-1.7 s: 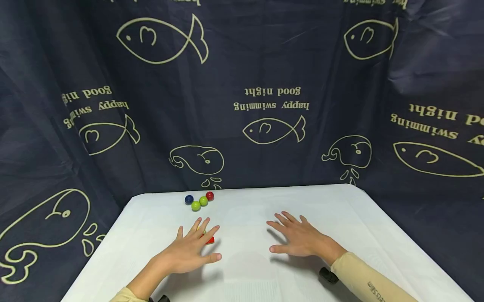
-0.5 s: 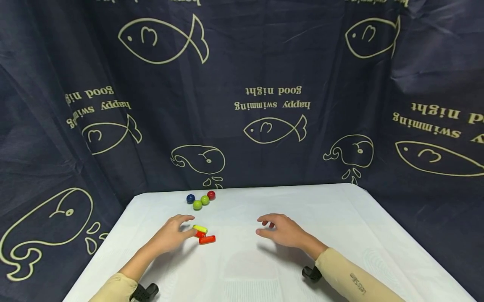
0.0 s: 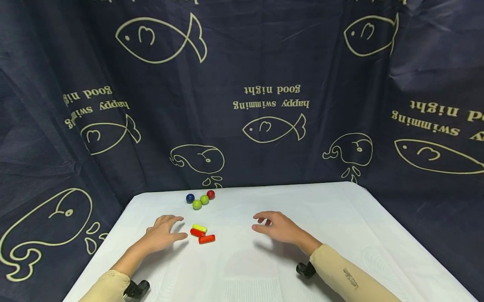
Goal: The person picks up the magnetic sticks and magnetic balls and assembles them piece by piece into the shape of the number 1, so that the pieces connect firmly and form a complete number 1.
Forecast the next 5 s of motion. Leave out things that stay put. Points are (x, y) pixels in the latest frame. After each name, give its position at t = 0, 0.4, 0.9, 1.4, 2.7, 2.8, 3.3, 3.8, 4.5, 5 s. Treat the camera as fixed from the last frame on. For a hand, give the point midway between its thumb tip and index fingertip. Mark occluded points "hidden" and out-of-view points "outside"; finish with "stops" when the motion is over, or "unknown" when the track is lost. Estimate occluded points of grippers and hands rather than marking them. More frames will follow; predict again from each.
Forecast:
left hand: (185, 229) (180, 236) stops
right hand: (253, 225) (247, 223) (240, 217) (231, 210) (222, 198) (221, 197) (217, 196) (214, 194) stops

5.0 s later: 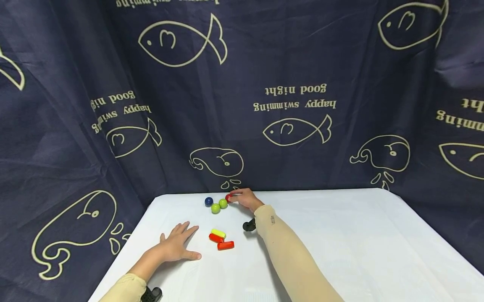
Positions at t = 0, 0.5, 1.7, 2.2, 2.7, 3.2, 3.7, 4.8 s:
red magnetic ball: (229, 198) (229, 198) (231, 198) (234, 199) (239, 199) (248, 199) (257, 198) (277, 195)
right hand: (230, 197) (230, 198) (232, 198) (234, 198) (240, 199) (248, 198) (258, 198) (278, 195)

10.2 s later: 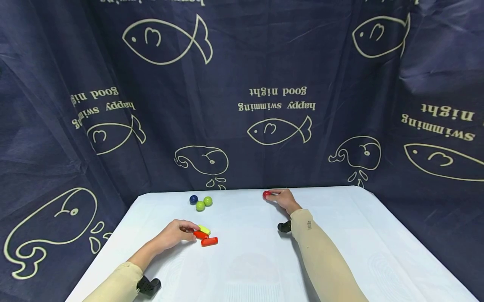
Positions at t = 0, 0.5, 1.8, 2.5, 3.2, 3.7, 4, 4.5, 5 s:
red magnetic stick: (200, 235) (200, 236) (196, 235) (196, 232) (201, 230) (210, 225) (217, 224) (234, 223) (245, 227)
left hand: (197, 236) (197, 237) (192, 237) (191, 236) (197, 235) (207, 231) (214, 230) (231, 229) (242, 233)

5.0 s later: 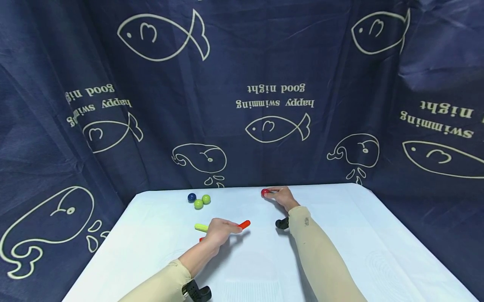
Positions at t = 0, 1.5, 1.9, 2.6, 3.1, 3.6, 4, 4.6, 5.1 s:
red magnetic stick: (244, 226) (255, 224) (255, 223) (258, 218) (259, 214) (259, 210) (260, 208) (263, 205) (264, 205)
left hand: (241, 232) (253, 230) (253, 228) (257, 224) (257, 219) (259, 215) (260, 212) stops

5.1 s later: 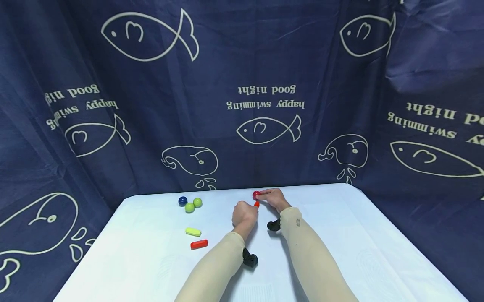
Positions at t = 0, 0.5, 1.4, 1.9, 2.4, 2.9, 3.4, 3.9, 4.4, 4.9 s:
left hand: (255, 211) (257, 208) (255, 207) (257, 207) (258, 207) (258, 208) (253, 206) (251, 207) (245, 212) (234, 213)

